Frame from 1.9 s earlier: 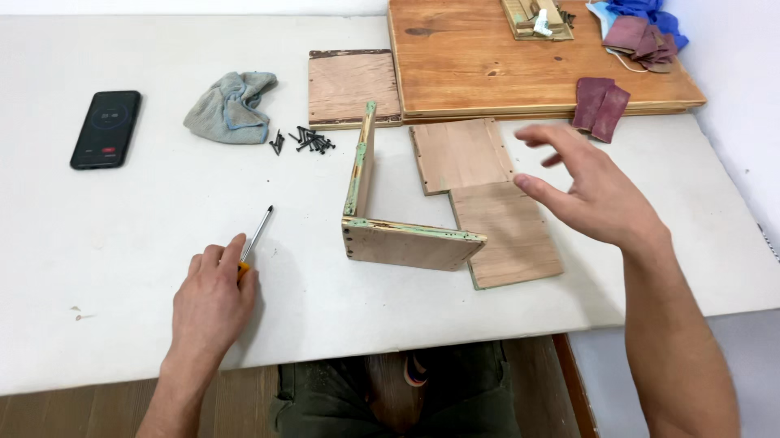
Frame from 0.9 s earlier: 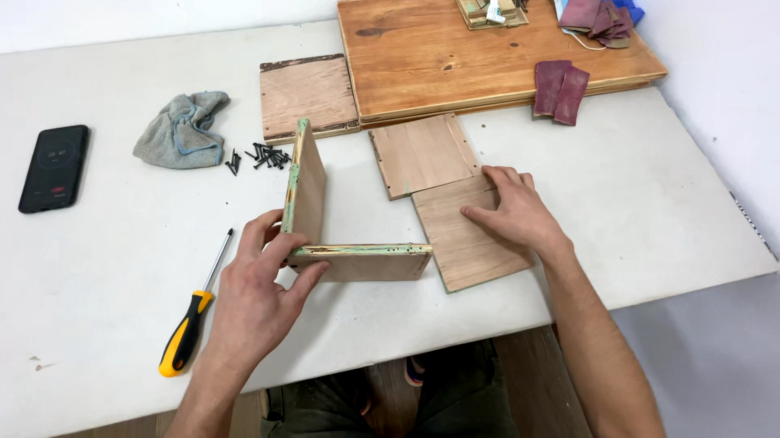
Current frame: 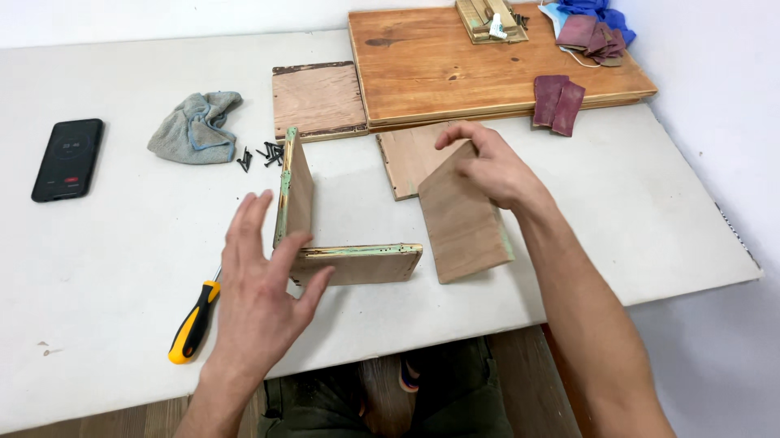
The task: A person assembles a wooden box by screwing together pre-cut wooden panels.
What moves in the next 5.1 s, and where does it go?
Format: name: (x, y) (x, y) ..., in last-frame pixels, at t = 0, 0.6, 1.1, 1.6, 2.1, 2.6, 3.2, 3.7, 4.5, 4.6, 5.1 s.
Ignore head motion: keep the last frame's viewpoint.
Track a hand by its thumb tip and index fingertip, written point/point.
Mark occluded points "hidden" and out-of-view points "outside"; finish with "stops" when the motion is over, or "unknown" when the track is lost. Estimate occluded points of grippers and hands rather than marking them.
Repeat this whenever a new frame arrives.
L-shaped assembly of two plywood panels: (312, 241) (297, 259) (287, 254) (281, 250) (274, 247) (276, 248) (283, 247) (282, 250) stops
plain plywood panel with green edges: (463, 217) (394, 212) (389, 221) (383, 221) (377, 215) (382, 216) (406, 206) (424, 198) (505, 177) (512, 175) (524, 175)
left hand: (330, 266)/(309, 239) (325, 295)/(319, 281) (324, 292)/(318, 278) (320, 288)/(318, 278) (318, 285)/(317, 276) (321, 285)/(319, 276) (325, 289)/(320, 277) stops
right hand: (468, 169)/(441, 151) (389, 152)/(374, 130) (383, 163)/(371, 137) (381, 148)/(373, 159) (407, 145)/(378, 156) (401, 145)/(382, 157) (394, 134)/(391, 154) (426, 123)/(421, 142) (472, 110)/(478, 131) (480, 115)/(494, 140) (488, 124)/(499, 144)

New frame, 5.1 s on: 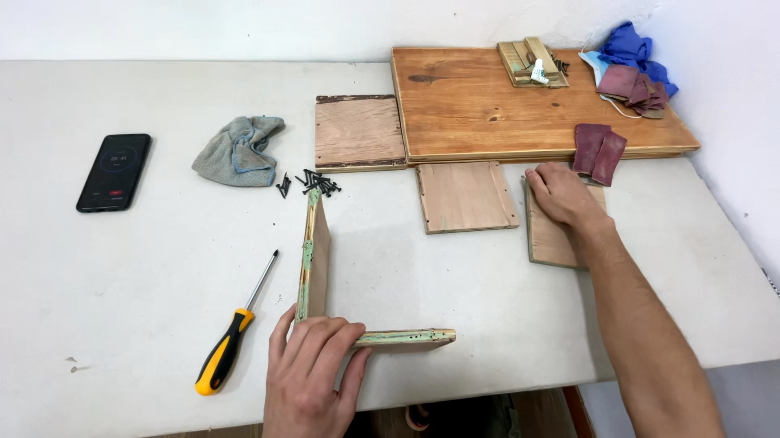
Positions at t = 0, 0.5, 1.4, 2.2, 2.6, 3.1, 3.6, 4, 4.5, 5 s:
L-shaped assembly of two plywood panels: (323, 297) (324, 297) (327, 295) (324, 298) (320, 303) (320, 304) (315, 302) (312, 305) (312, 305) (321, 327)
plain plywood panel with green edges: (564, 224) (558, 221) (567, 223) (561, 226) (563, 208) (432, 252) (419, 264) (423, 261) (422, 264) (423, 275)
left hand: (364, 343)/(360, 331) (366, 344)/(362, 332) (369, 343)/(365, 331) (369, 343)/(365, 331) (367, 345)/(363, 332) (367, 344)/(364, 334) (367, 342)/(363, 332) (364, 356)/(326, 345) (394, 370)/(379, 354) (369, 373)/(355, 358)
right hand: (529, 169)/(537, 189) (533, 162)/(529, 176) (439, 189)/(493, 145) (542, 222)/(596, 206) (574, 188)/(567, 178) (425, 223)/(435, 211) (413, 240)/(421, 229) (418, 238)/(427, 227) (419, 237)/(418, 187) (421, 248)/(420, 197)

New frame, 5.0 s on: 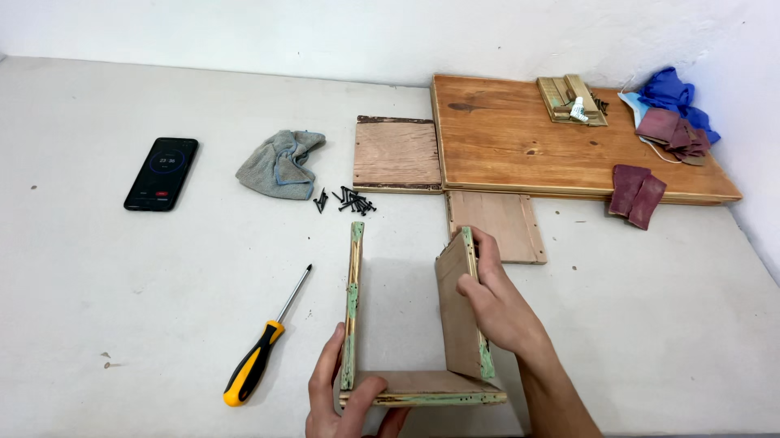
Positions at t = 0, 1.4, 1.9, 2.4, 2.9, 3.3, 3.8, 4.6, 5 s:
L-shaped assembly of two plywood panels: (361, 353) (373, 381) (377, 368) (373, 325) (381, 328) (374, 324) (386, 325) (394, 326) (395, 325)
plain plywood panel with green edges: (464, 309) (490, 351) (481, 325) (469, 294) (474, 298) (473, 298) (479, 295) stops
left hand: (403, 405)/(393, 389) (386, 432)/(342, 398) (409, 407)/(396, 405) (409, 368)/(385, 355) (417, 373)/(388, 356) (408, 370)/(378, 347) (483, 379)/(492, 349) (492, 380)/(496, 352) (491, 380)/(503, 353)
right hand: (465, 282)/(465, 229) (504, 368)/(510, 283) (490, 305)/(486, 241) (470, 268)/(463, 221) (482, 275)/(462, 225) (477, 271)/(463, 229) (483, 269)/(466, 229) (477, 266)/(464, 225) (477, 267)/(465, 232)

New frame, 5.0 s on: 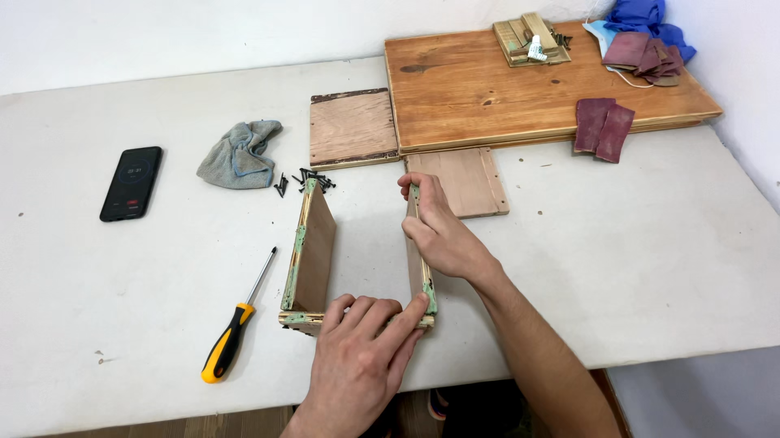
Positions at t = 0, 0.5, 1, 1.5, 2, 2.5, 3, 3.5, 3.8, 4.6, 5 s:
plain plywood panel with green edges: (419, 249) (419, 251) (408, 251) (398, 259) (388, 258) (390, 258) (393, 258) (390, 259) (390, 261) (391, 260) (389, 251)
small bunch of black screws: (317, 179) (317, 179) (317, 179) (317, 179) (312, 183) (315, 181) (317, 183) (325, 183) (324, 183) (324, 181) (351, 153)
left hand: (418, 325)/(426, 299) (419, 328)/(427, 299) (417, 329)/(425, 303) (407, 345)/(425, 307) (405, 327)/(420, 304) (411, 328)/(421, 302) (413, 332)/(424, 301) (409, 328)/(420, 300) (411, 327)/(420, 301) (412, 327)/(424, 298) (404, 334)/(417, 301)
right hand: (413, 223)/(401, 191) (411, 223)/(401, 190) (417, 212)/(419, 172) (268, 162)/(268, 148) (313, 193)/(305, 181) (312, 173)/(316, 178) (324, 179)/(325, 182) (330, 185)/(321, 185) (338, 177)/(331, 186) (343, 185)/(342, 188) (359, 154)/(359, 157)

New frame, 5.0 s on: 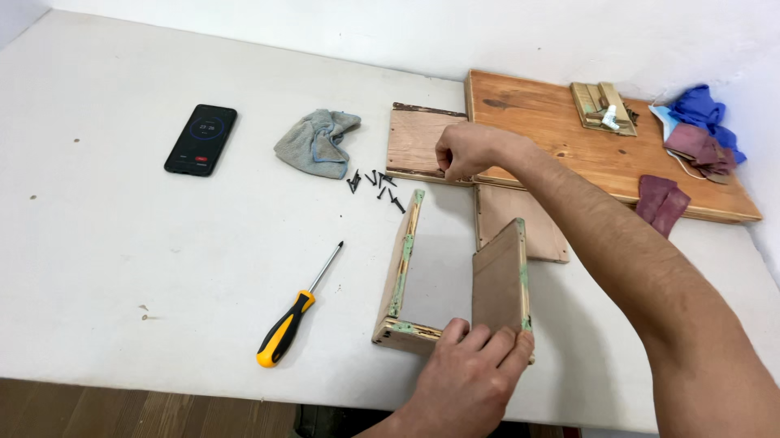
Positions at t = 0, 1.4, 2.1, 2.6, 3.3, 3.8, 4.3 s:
L-shaped assembly of two plywood panels: (399, 293) (426, 303) (436, 328) (451, 340) (429, 358) (417, 347) (429, 344)
plain plywood panel with green edges: (502, 277) (536, 287) (543, 290) (554, 290) (501, 293) (488, 278) (504, 275)
small bunch of black screws: (444, 169) (549, 315) stops
left hand: (506, 361)/(526, 332) (528, 364)/(543, 342) (548, 367)/(559, 338) (564, 368)/(571, 338) (533, 372)/(534, 342) (514, 357)/(520, 318) (521, 352)/(524, 317)
right hand: (454, 173)/(452, 175) (576, 311)/(553, 311) (560, 357)/(540, 347) (539, 366)/(545, 376) (515, 364)/(510, 313) (502, 355)/(502, 305) (510, 359)/(509, 304)

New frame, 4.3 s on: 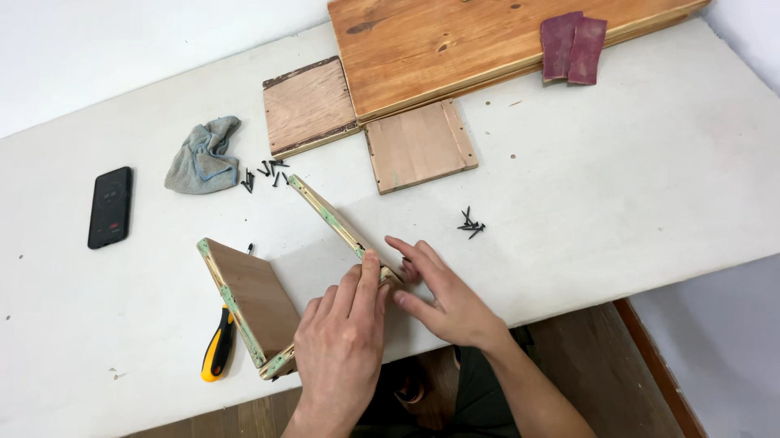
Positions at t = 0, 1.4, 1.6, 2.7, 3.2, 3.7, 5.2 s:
L-shaped assembly of two plywood panels: (262, 324) (278, 307) (277, 306) (264, 313) (260, 317) (260, 318) (254, 317)
plain plywood panel with green edges: (334, 223) (352, 222) (351, 224) (339, 220) (332, 220) stops
right hand: (396, 293)/(386, 239) (406, 292)/(394, 264) (406, 294)/(393, 263) (404, 285)/(400, 275) (395, 288)/(391, 281) (395, 283)/(396, 275) (399, 274)/(400, 310)

